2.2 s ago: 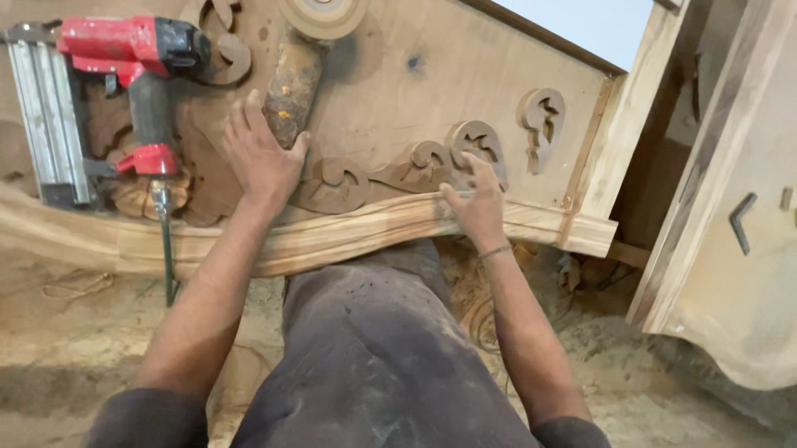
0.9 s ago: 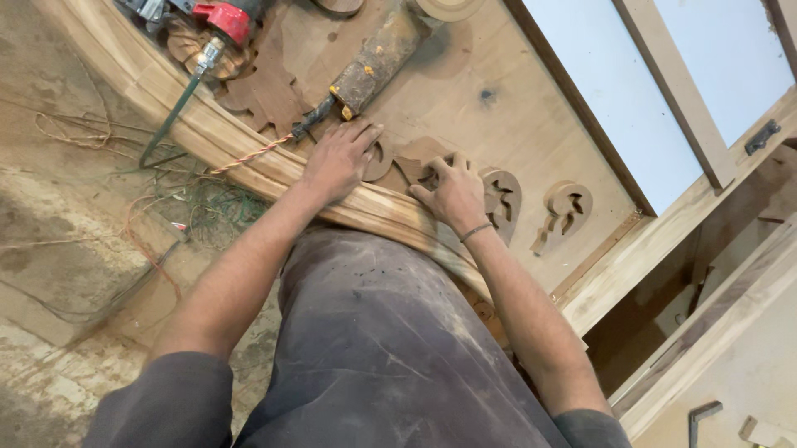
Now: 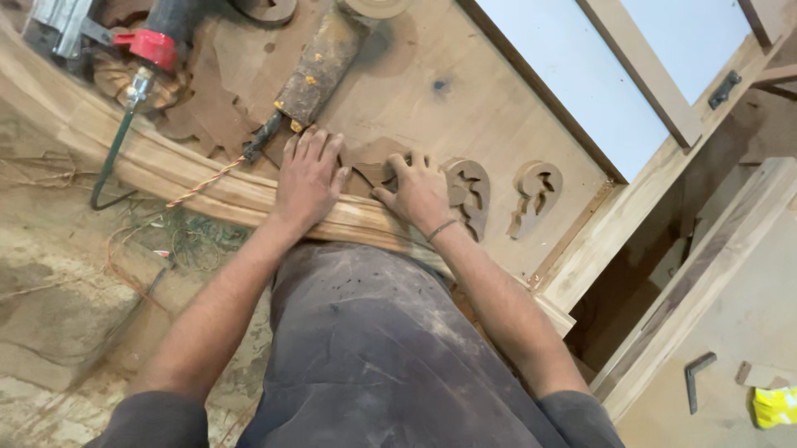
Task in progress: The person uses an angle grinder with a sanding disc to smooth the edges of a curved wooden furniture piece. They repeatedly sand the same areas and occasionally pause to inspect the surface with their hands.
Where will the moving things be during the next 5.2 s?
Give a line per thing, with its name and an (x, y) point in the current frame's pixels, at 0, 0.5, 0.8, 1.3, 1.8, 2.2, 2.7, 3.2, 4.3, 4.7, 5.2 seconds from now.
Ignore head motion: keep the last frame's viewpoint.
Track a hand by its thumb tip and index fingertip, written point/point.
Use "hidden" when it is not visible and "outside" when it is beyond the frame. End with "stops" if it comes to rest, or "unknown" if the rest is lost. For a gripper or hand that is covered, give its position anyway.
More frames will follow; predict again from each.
carved wooden scroll piece: (380, 162) (405, 181) (402, 181) (401, 180) (397, 176) (395, 175) (406, 183) (408, 169) (401, 176) stops
carved wooden scroll piece: (467, 193) (465, 182) (462, 183) (467, 182) (472, 190) (472, 190) (465, 191) (468, 176) (474, 212) (471, 208) (464, 200)
left hand: (348, 170)/(342, 135) (395, 192)/(396, 160) (384, 190)/(385, 157) (357, 185)/(356, 143) (358, 176)/(356, 157) (358, 174)/(356, 153) (388, 186)/(383, 158) (433, 202)/(430, 155) (417, 206)/(417, 159) stops
right hand: (373, 193)/(389, 161) (455, 191)/(480, 155) (460, 193)/(473, 158) (422, 207)/(431, 157) (397, 201)/(422, 154) (396, 196)/(419, 152) (456, 198)/(473, 159) (462, 191)/(479, 150) (458, 226)/(493, 203) (449, 218)/(480, 202) (449, 220)/(471, 200)

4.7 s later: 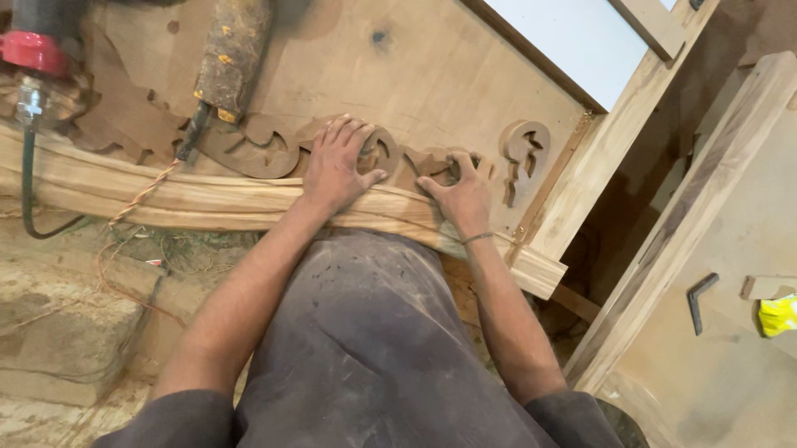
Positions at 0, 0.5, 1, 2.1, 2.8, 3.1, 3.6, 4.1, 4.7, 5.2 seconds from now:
carved wooden scroll piece: (442, 168) (433, 161) (438, 166) (454, 97) stops
small carved wooden scroll piece: (524, 153) (524, 153) (524, 153) (532, 149) (459, 181) (446, 175) (437, 172) (444, 174) stops
left hand: (383, 178)/(371, 125) (382, 177)/(373, 125) (380, 178)/(372, 123) (370, 167)/(363, 125) (379, 169)/(371, 125) stops
right hand: (421, 183)/(451, 160) (421, 184)/(441, 160) (441, 175)/(456, 143) (506, 145)/(533, 103) (475, 177)/(492, 178) (460, 170)/(479, 167) (446, 187)/(470, 189) (456, 181)/(475, 177) stops

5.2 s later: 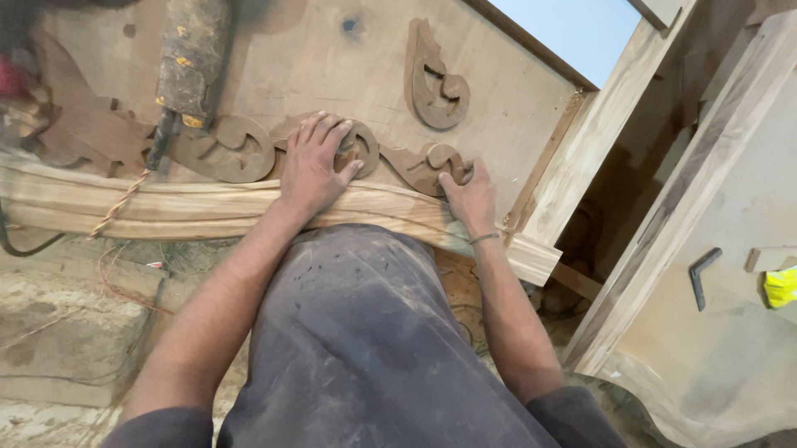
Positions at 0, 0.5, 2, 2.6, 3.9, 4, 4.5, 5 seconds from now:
carved wooden scroll piece: (436, 82) (436, 82) (436, 82) (414, 93) (411, 154) (413, 156) (422, 168) (422, 168)
small carved wooden scroll piece: (430, 168) (430, 169) (493, 197) (503, 200) (503, 200) (503, 200) (493, 196) (494, 193)
right hand: (441, 172)/(462, 168) (441, 176)/(462, 173) (512, 196)/(522, 183) (407, 122)/(433, 69) (393, 177)/(408, 146) (389, 177)/(406, 144) (482, 217)/(506, 180) (474, 215)/(499, 178)

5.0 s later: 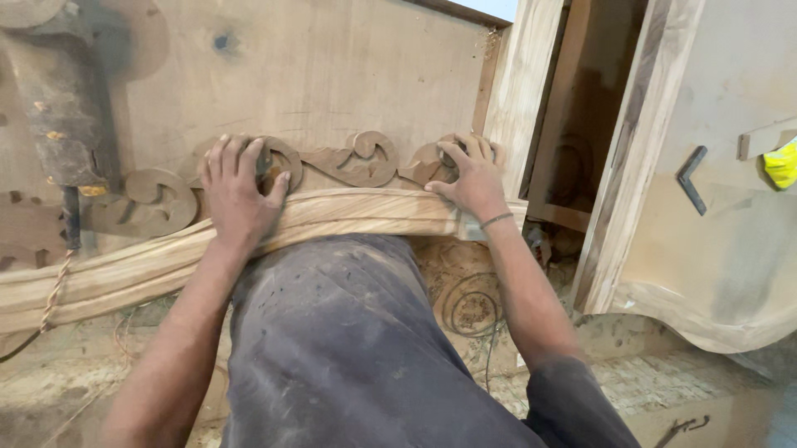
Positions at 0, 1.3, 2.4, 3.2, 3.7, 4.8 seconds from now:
angle grinder with sanding disc: (62, 93) (62, 93) (62, 93) (62, 93) (62, 93) (65, 61)
carved wooden scroll piece: (356, 161) (358, 158) (363, 158) (355, 160) (346, 152) (330, 172)
left hand: (288, 180)/(263, 141) (362, 183)/(363, 146) (368, 180)/(368, 146) (266, 187)/(247, 157) (263, 184)/(242, 158) (146, 135)/(39, 86)
right hand: (430, 191)/(442, 146) (414, 185)/(420, 151) (418, 183)/(421, 151) (350, 198)/(361, 160) (324, 181)/(333, 144) (338, 203)/(338, 174)

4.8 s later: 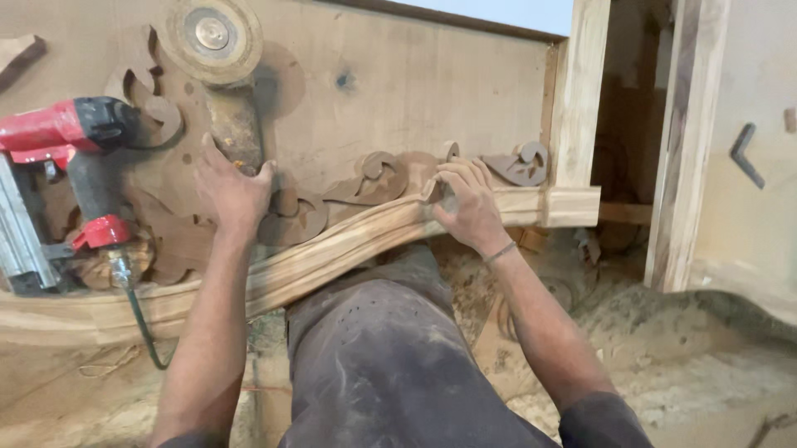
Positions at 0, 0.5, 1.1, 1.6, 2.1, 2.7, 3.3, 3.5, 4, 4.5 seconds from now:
angle grinder with sanding disc: (230, 109) (232, 120) (506, 330) (515, 349) (440, 393) (424, 337) (410, 328) stops
carved wooden scroll piece: (430, 177) (438, 194) (437, 196) (437, 196) (434, 191) (445, 218) (445, 225) stops
left hand: (272, 165)/(201, 133) (264, 175)/(239, 162) (464, 378)/(460, 322) (441, 355)/(432, 346) (441, 215)/(455, 197) (464, 204)/(453, 182) (468, 205)/(460, 184) stops
right hand: (437, 204)/(439, 178) (438, 234)/(454, 208) (528, 336)/(513, 302) (537, 344)/(533, 333) (472, 397)/(464, 376) (433, 328)/(437, 312) (415, 317)/(418, 303) stops

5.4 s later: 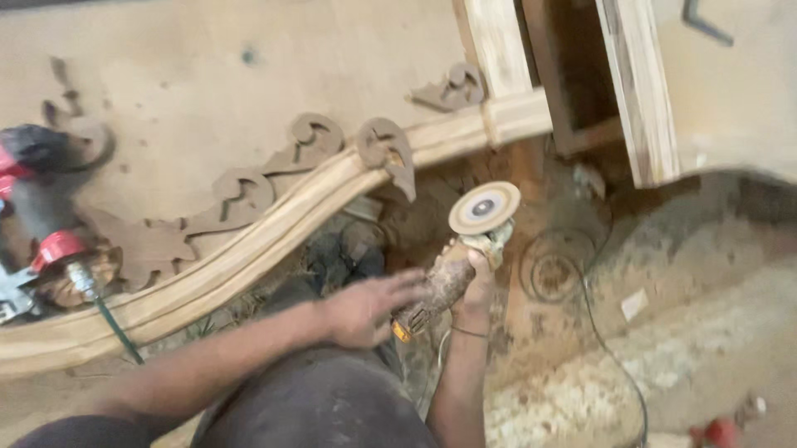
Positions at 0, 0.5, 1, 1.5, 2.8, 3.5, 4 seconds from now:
angle grinder with sanding disc: (455, 268) (361, 203) (159, 99) (141, 88) (178, 137) stops
carved wooden scroll piece: (386, 152) (386, 152) (386, 152) (385, 152) (366, 101) (367, 107) (367, 111)
left hand: (378, 326)/(425, 290) (354, 292)/(347, 223) (219, 168)/(171, 150) (191, 140)/(139, 121) (337, 146)/(310, 119) (338, 149)/(310, 124) (337, 149)/(311, 126)
right hand: (472, 254)/(457, 239) (382, 157)/(371, 137) (270, 132)/(279, 93) (390, 146)/(386, 122) (384, 134)/(364, 95) (388, 140)/(365, 103) (388, 136)/(366, 106)

